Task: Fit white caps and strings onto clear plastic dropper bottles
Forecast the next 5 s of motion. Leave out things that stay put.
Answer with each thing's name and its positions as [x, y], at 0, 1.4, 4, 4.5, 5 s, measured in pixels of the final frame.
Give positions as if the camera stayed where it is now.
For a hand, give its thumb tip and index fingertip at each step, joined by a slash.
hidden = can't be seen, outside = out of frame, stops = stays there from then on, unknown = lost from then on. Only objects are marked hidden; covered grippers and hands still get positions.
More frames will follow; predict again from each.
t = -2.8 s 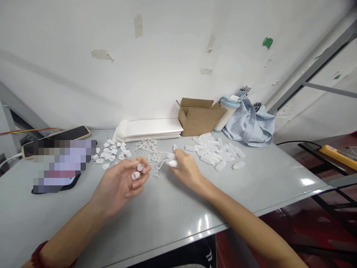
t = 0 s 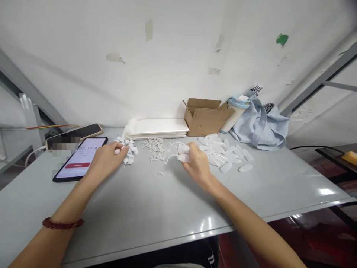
bunch of clear dropper bottles: [185, 153] [169, 173] [184, 145] hidden hidden
left hand: [127, 147]/[126, 152] [161, 176]/[158, 183] [63, 100]/[65, 109] [146, 158]/[147, 160] [149, 161]/[150, 167]
right hand: [185, 156]/[184, 151] [175, 164]/[171, 167] [182, 150]/[180, 148] [189, 146]/[184, 145] [180, 155]/[171, 149]

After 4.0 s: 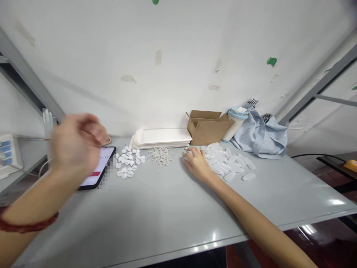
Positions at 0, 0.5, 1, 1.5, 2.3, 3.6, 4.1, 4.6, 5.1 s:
clear plastic dropper bottle: hidden [186, 157] [184, 160] [183, 163] [175, 171] [172, 176] [172, 177] [172, 177] [170, 184]
thin white string: hidden hidden [157, 170] [153, 164] [161, 168] [167, 172] [170, 166] [172, 167] [170, 173]
left hand: [88, 117]/[89, 125] [153, 167]/[153, 169] [156, 171]/[156, 176] [153, 163]/[151, 166] [155, 168]/[154, 169] [164, 179]/[164, 172] [171, 186]/[172, 170] [168, 184]/[172, 174] [169, 188]/[171, 173]
right hand: [186, 159]/[184, 157] [193, 156]/[188, 155] [184, 165]/[175, 159] [191, 164]/[180, 161] [179, 175]/[172, 167] [175, 183]/[168, 172] [175, 177]/[173, 171] [175, 176]/[171, 166] [173, 182]/[167, 174]

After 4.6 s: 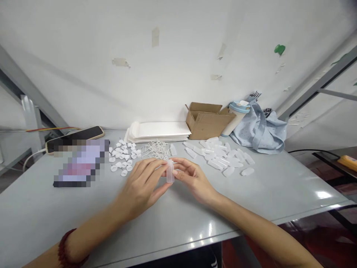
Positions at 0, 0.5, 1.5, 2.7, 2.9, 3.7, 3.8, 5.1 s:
clear plastic dropper bottle: [170, 172] [168, 179] [127, 193] [126, 200] [126, 201] [128, 204] stops
clear plastic dropper bottle: hidden hidden hidden hidden hidden hidden [190, 151] [182, 156]
thin white string: [170, 162] [168, 168] [137, 176] [137, 176] [137, 176] hidden hidden hidden
left hand: [165, 179]/[170, 170] [166, 184]/[169, 168] [128, 202]/[130, 179] [122, 209]/[131, 187] [122, 210]/[132, 187] [147, 172]/[150, 167] [155, 165]/[158, 164] [157, 147]/[156, 152]
right hand: [173, 171]/[169, 161] [171, 178]/[164, 169] [167, 180]/[166, 182] [168, 178]/[167, 181] [169, 177]/[168, 181] [189, 153]/[184, 153] [191, 153]/[184, 150] [182, 159]/[176, 152]

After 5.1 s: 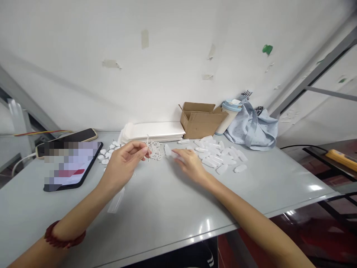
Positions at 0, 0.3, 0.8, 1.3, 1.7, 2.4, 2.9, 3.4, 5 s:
clear plastic dropper bottle: [115, 202] [115, 202] [115, 202] [115, 202] [115, 202] [115, 202] [115, 202] [115, 202] [87, 202]
clear plastic dropper bottle: [176, 156] [167, 166] [167, 167] [165, 167] [166, 170] [164, 176] [125, 198] [121, 203] [120, 195]
thin white string: [148, 147] [159, 157] [163, 159] [160, 160] [163, 164] [147, 171] [137, 176] [134, 177] [127, 179]
left hand: [148, 147]/[148, 152] [158, 155]/[158, 160] [162, 164]/[162, 165] [166, 168]/[163, 167] [165, 169]/[164, 169] [162, 179]/[168, 167] [124, 205]/[134, 188] [119, 209]/[130, 190] [90, 204]/[113, 180]
right hand: [176, 158]/[170, 152] [164, 173]/[162, 158] [167, 173]/[163, 158] [168, 172]/[164, 163] [163, 177]/[164, 168] [164, 170]/[169, 168] [173, 154]/[174, 161] [169, 160]/[172, 166] [115, 219]/[127, 184]

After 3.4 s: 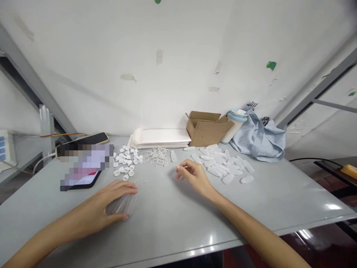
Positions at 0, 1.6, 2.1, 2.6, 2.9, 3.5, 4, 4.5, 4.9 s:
clear plastic dropper bottle: [118, 206] [104, 200] [118, 199] [119, 197] [119, 199] [121, 196] stops
clear plastic dropper bottle: [129, 205] [129, 197] [129, 197] [130, 194] stops
left hand: [126, 211]/[136, 192] [100, 203]/[121, 182] [112, 204]/[125, 194] [121, 206]/[129, 187] [120, 208]/[130, 182] [121, 198]/[132, 179] [162, 163]/[162, 161] [161, 162]/[161, 163] [159, 164]/[158, 165]
right hand: [176, 165]/[178, 171] [122, 220]/[135, 187] [124, 215]/[135, 189] [122, 211]/[135, 186] [123, 213]/[135, 186] [149, 201]/[155, 175] [177, 162]/[173, 153] [179, 162]/[175, 160] [180, 168]/[181, 171]

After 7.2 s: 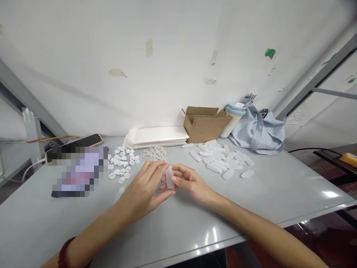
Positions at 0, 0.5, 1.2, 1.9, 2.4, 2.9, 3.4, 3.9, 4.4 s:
clear plastic dropper bottle: [170, 178] [160, 182] [138, 200] stops
left hand: [170, 186]/[171, 166] [164, 189]/[167, 172] [134, 206]/[141, 194] unknown
right hand: [172, 178]/[166, 171] [169, 182]/[160, 175] [153, 211]/[149, 183] [163, 189]/[161, 179] [167, 183]/[165, 182] [169, 175]/[165, 165] [170, 172]/[168, 156] [182, 162]/[182, 154] [195, 158]/[189, 155]

